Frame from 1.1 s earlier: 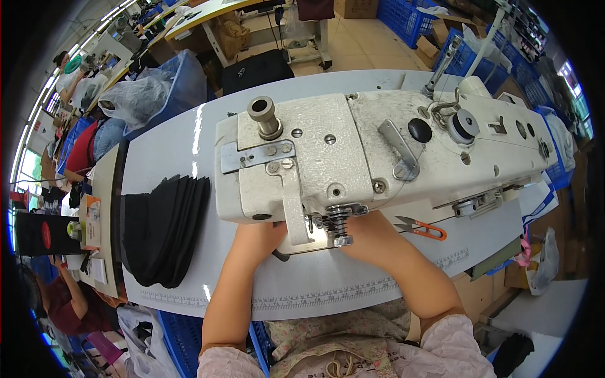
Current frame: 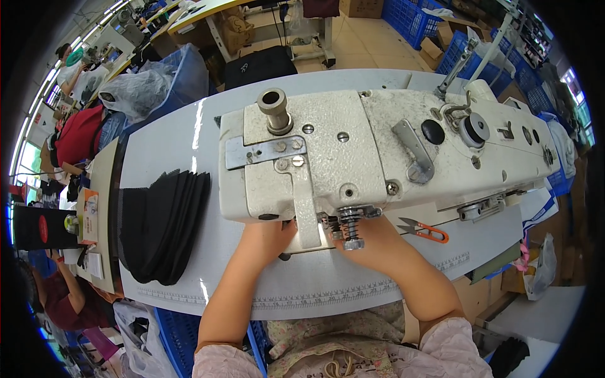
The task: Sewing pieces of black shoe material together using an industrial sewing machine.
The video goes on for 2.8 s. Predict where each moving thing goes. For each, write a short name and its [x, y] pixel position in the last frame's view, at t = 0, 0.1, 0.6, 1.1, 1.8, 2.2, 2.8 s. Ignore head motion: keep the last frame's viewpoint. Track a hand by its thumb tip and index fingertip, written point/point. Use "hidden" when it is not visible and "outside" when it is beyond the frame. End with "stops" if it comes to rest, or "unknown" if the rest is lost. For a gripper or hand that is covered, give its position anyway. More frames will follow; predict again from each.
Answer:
black mesh shoe piece: [218, 121] [217, 126] [216, 125] [216, 123] [231, 111] [258, 101] hidden
left hand: [290, 218]/[290, 207] [291, 219]/[291, 207] [291, 213]/[292, 202] [289, 208]/[293, 198] [292, 201]/[293, 189] [247, 172]/[241, 171] [166, 249]/[139, 251]
right hand: [340, 234]/[349, 235] [340, 233]/[350, 235] [337, 230]/[346, 234] [337, 230]/[346, 232] [333, 230]/[346, 227] [336, 235]/[337, 206] [339, 225]/[333, 201]

